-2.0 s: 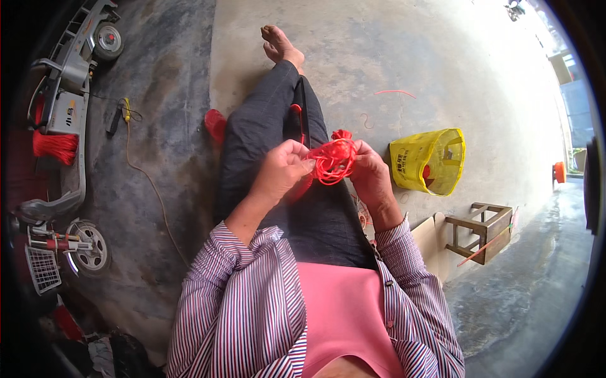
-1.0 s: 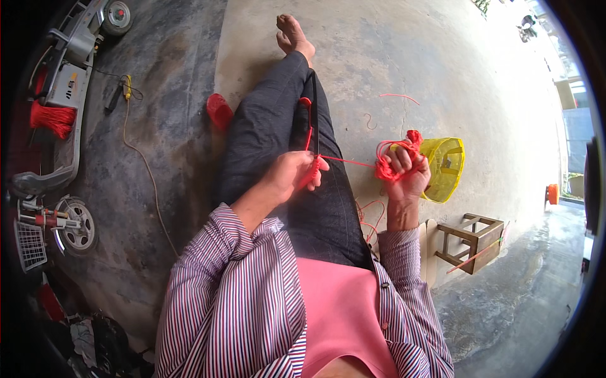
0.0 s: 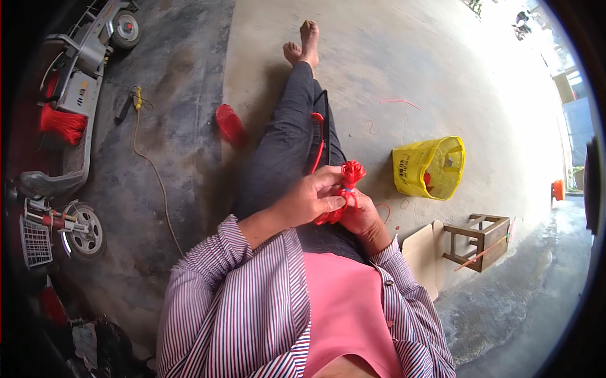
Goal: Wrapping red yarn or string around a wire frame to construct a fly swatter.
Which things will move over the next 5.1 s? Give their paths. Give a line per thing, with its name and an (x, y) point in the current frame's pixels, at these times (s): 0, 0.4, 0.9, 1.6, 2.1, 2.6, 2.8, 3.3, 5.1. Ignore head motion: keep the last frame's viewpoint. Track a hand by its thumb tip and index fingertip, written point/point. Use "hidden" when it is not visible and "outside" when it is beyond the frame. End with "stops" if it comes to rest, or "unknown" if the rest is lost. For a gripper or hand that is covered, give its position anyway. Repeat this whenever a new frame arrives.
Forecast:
red string bundle: (345, 194) (312, 148) (323, 155) (360, 193) (373, 206) (336, 184) (327, 177) (490, 216) (349, 178)
black frame with red-wrapped ring: (322, 144) (322, 144) (322, 144) (332, 147) (332, 146) (327, 142) (323, 144) (325, 143) (314, 160)
left hand: (345, 197)/(355, 183) (303, 141)/(314, 135) (321, 157)/(321, 146) (331, 180)/(331, 155) (328, 177)/(326, 146) (323, 163)/(320, 174) (311, 147)/(307, 157) (324, 158)/(324, 168) (307, 166)/(307, 150)
right hand: (350, 190)/(326, 187) (375, 154)/(360, 147) (345, 165)/(351, 163) (351, 185)/(349, 177) (367, 202)/(368, 195) (334, 188)/(333, 179) (333, 181)/(339, 159) (491, 224)/(486, 207) (356, 177)/(356, 163)

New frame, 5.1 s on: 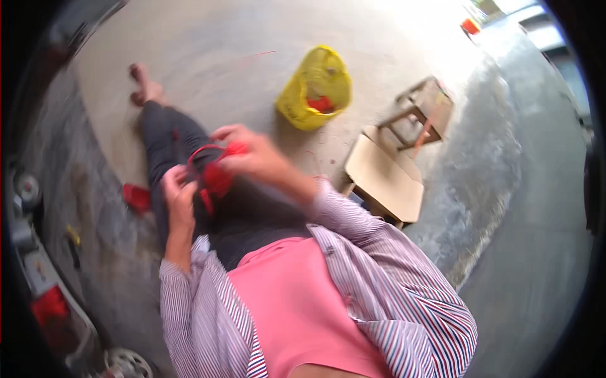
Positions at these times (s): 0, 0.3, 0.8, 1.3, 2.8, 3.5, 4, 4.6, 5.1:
red string bundle: (223, 168) (321, 116) (236, 178) (229, 165) (159, 278) hidden hidden hidden hidden
black frame with red-wrapped ring: (196, 175) (198, 156) (200, 155) (182, 182) (124, 209) (128, 156) (128, 152) stops
left hand: (194, 184)/(187, 170) (213, 182)/(211, 162) (213, 182)/(211, 162) (173, 198)/(204, 172) (245, 107)/(242, 105) (257, 109)/(252, 107) (252, 115)/(249, 107) (253, 112)/(250, 106) (249, 109)/(253, 103)
right hand: (224, 163)/(220, 150) (314, 96)/(311, 89) (225, 186)/(224, 178) (231, 182)/(228, 177) (363, 133)/(364, 134) (374, 135)/(376, 137) stops

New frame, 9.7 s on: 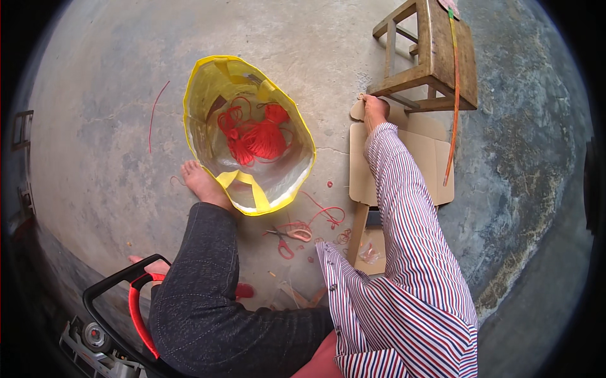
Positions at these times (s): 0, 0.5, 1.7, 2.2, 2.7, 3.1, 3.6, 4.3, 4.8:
right hand: (364, 96)/(366, 100) (364, 97)/(367, 100) (350, 100)/(353, 100) (356, 95)/(357, 98) (358, 99)/(360, 101) (345, 110)/(345, 111) (356, 112)/(359, 116) (351, 107)/(355, 112) (354, 107)/(358, 112)

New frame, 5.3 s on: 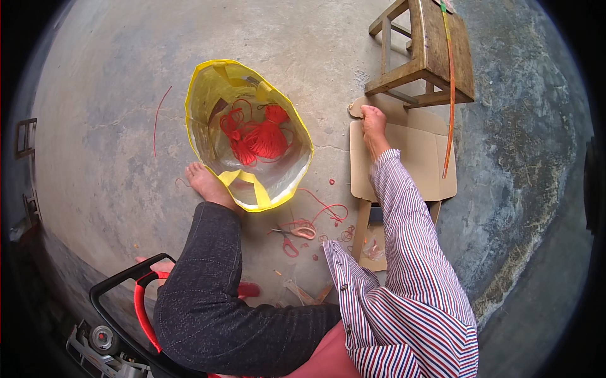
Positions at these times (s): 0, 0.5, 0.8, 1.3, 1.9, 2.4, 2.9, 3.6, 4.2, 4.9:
red string bundle: hidden hidden (231, 358) (229, 332) (227, 322) (230, 338) (233, 341) (229, 328) (235, 351) (235, 368)
black frame with red-wrapped ring: (144, 318) (151, 310) (162, 310) (179, 300) (181, 296) (174, 308) (182, 307) (189, 306) (194, 344) (197, 370)
pink fly swatter with orange handle: (452, 76) (452, 76) (452, 76) (451, 68) (542, 76) hidden outside (473, 85) (462, 84) (462, 84)
left hand: (199, 168)/(199, 158) (214, 169)/(207, 163) (209, 167)/(203, 159) (211, 162)/(204, 155) (213, 162)/(204, 153) (209, 164)/(203, 158) (210, 165)/(204, 161) (208, 213)/(225, 209) (195, 342)/(229, 342) (204, 367)/(234, 360)
right hand: (362, 107)/(362, 109) (360, 129)/(360, 130) (408, 154)/(392, 156) (461, 149)/(436, 141) (495, 158)/(481, 142) (494, 27)/(469, 11) (374, 46)/(366, 51) (438, 145)/(426, 147) (442, 126)/(426, 131) (307, 241)/(297, 236)

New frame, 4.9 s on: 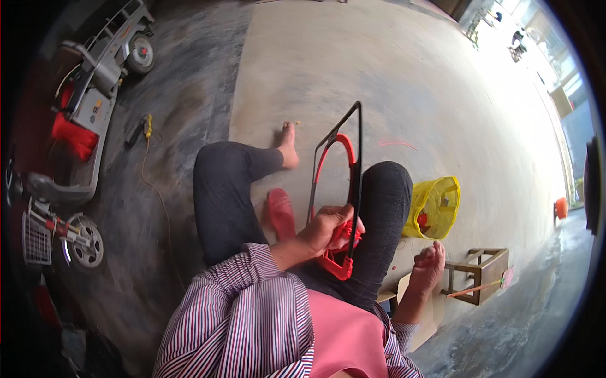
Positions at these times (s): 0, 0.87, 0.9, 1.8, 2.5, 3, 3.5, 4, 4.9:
red string bundle: (348, 232) (312, 262) (310, 261) (456, 278) (349, 237) (351, 251) (475, 253) (328, 241) (417, 248)
black frame with red-wrapped ring: (337, 194) (283, 219) (282, 218) (308, 195) (336, 190) (332, 192) (326, 192) (326, 192) (326, 200)
left hand: (347, 202)/(359, 230) (305, 230)/(326, 252) (305, 230)/(327, 251) (324, 196)/(329, 218) (342, 199)/(341, 212) (338, 202)/(339, 210) (315, 256)/(335, 242) (311, 205)/(308, 216) (324, 213)/(318, 218)
right hand: (441, 246)/(437, 242) (315, 266)/(319, 245) (316, 265)/(320, 243) (481, 270)/(475, 263) (340, 225)/(336, 234) (339, 248)/(339, 242) (500, 234)/(491, 228) (336, 243)/(338, 235) (427, 241)/(416, 249)

